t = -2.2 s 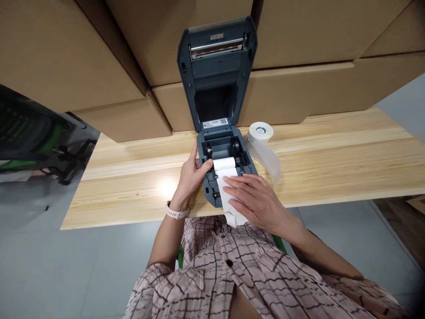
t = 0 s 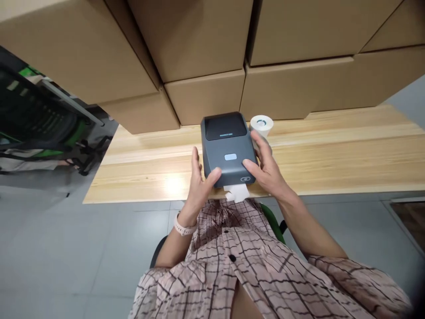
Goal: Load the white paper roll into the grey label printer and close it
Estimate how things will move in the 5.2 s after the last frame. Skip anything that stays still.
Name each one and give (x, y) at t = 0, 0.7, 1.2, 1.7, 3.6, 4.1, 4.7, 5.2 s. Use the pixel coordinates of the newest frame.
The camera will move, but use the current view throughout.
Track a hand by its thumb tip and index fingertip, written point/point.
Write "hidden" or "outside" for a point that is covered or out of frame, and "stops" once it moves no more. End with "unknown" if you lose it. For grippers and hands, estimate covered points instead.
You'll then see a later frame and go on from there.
grey label printer: (227, 149) (227, 148) (224, 139) stops
large white paper roll: (261, 127) (261, 127) (261, 127) (261, 127) (261, 127) (261, 127) (264, 126) (222, 141)
left hand: (215, 168)/(195, 146) (227, 190)/(205, 164) (231, 190)/(239, 193) (196, 192)/(199, 178) (213, 147)/(202, 126) (212, 146)/(199, 127) (210, 148)/(200, 126) (209, 148)/(202, 125)
right hand: (243, 160)/(246, 134) (245, 161)/(252, 133) (243, 162)/(237, 146) (249, 177)/(238, 146) unknown

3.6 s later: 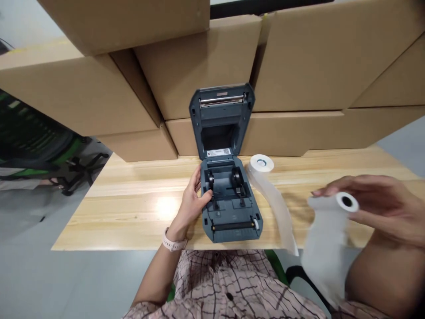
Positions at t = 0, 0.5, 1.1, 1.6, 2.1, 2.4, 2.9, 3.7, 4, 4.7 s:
grey label printer: (223, 165) (223, 165) (223, 165) (223, 165) (223, 165) (223, 165) (223, 165) (223, 165) (219, 156) (223, 181)
large white paper roll: (261, 167) (261, 167) (268, 170) (224, 184) stops
left hand: (214, 189)/(203, 163) (213, 187)/(199, 164) (210, 189)/(200, 163) (210, 189)/(203, 162) (209, 190)/(203, 163) (210, 189)/(205, 163) (210, 190)/(205, 163) (244, 238)/(245, 204) (250, 255)/(259, 231) (216, 252)/(209, 234)

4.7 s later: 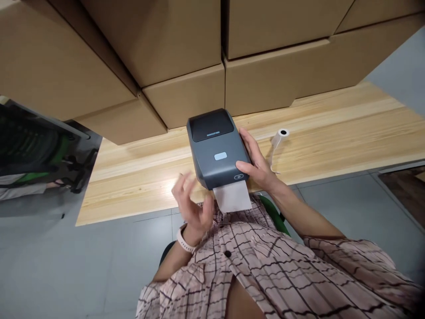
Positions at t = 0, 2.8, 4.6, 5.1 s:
grey label printer: (216, 149) (210, 123) stops
large white paper roll: (212, 142) (212, 142) (251, 119) (249, 121)
left hand: (209, 194)/(198, 178) (184, 137)/(180, 128) (199, 155)/(192, 136) (200, 154)/(192, 136)
right hand: (235, 165)/(234, 131) (222, 67)/(226, 27) (245, 127)/(245, 96) (298, 117)/(291, 103)

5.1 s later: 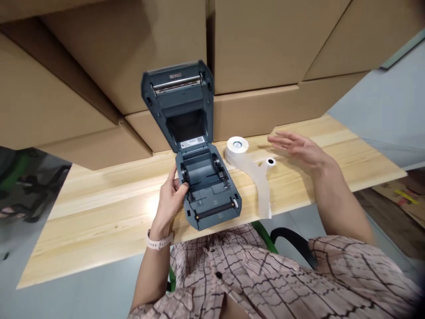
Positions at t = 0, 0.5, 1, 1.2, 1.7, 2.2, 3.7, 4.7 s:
grey label printer: (197, 152) (197, 152) (197, 152) (197, 152) (197, 152) (197, 152) (197, 152) (205, 183)
small white paper roll: (269, 164) (310, 182) (201, 183) (201, 182) (206, 181) stops
left hand: (188, 184)/(179, 163) (188, 184)/(180, 163) (188, 183)/(180, 163) (189, 183)/(180, 163) (190, 182)/(180, 163) (191, 180)/(180, 165) (205, 200)/(200, 179) (194, 203)/(174, 182)
right hand: (281, 150)/(273, 135) (299, 185)/(255, 176) (201, 189)/(191, 183) (203, 198)/(189, 186) (209, 208)/(201, 202) (211, 209)/(201, 209) (208, 225)/(206, 223) (227, 200)/(210, 188)

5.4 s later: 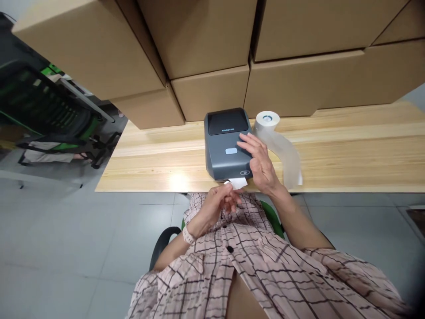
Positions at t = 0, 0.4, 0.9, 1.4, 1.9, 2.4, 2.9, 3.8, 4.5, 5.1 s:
grey label printer: (228, 144) (228, 144) (226, 138) (225, 118) stops
small white paper roll: (228, 149) (228, 149) (228, 149) (228, 149) (228, 149) (233, 142) (302, 135) (281, 141) stops
large white paper roll: (267, 123) (267, 123) (267, 123) (267, 123) (267, 123) (267, 123) (267, 123) (267, 110) (226, 141) (226, 138)
left hand: (233, 184)/(240, 200) (243, 188)/(241, 197) (187, 154)/(191, 159) (218, 143)/(209, 126) (219, 145)/(208, 126) (212, 146)/(205, 121) stops
right hand: (251, 162)/(234, 145) (233, 163)/(226, 155) (252, 149)/(246, 104) (230, 20)/outside (226, 122)/(223, 124) (236, 143)/(230, 138) (298, 140)/(293, 129) (266, 120)/(254, 113) (222, 153)/(228, 142) (226, 173)/(216, 160)

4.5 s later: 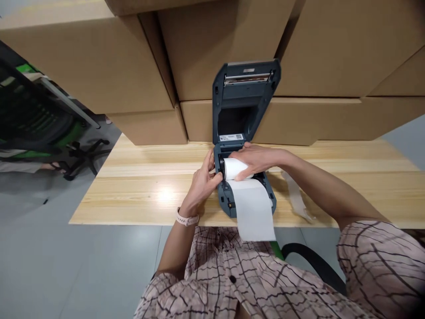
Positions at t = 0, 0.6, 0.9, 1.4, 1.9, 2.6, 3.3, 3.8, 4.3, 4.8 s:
grey label printer: (238, 145) (238, 145) (238, 145) (238, 145) (238, 145) (238, 143) (250, 175) (245, 175) (247, 178) (247, 178)
left hand: (222, 174)/(212, 147) (223, 173)/(213, 147) (223, 173)/(216, 148) (222, 172)/(219, 150) (250, 226)/(262, 213) (267, 223)/(265, 183) (227, 227)/(234, 214) (235, 191)/(219, 169) (244, 232)/(236, 245) (228, 218)/(229, 232)
right hand: (234, 181)/(237, 168) (243, 209)/(229, 191) (239, 211)/(230, 192) (237, 209)/(232, 193) (299, 92)/(289, 77) (279, 42)/(254, 53) (277, 192)/(267, 180) (265, 195)/(275, 165) (263, 194)/(276, 167) (258, 196)/(249, 189)

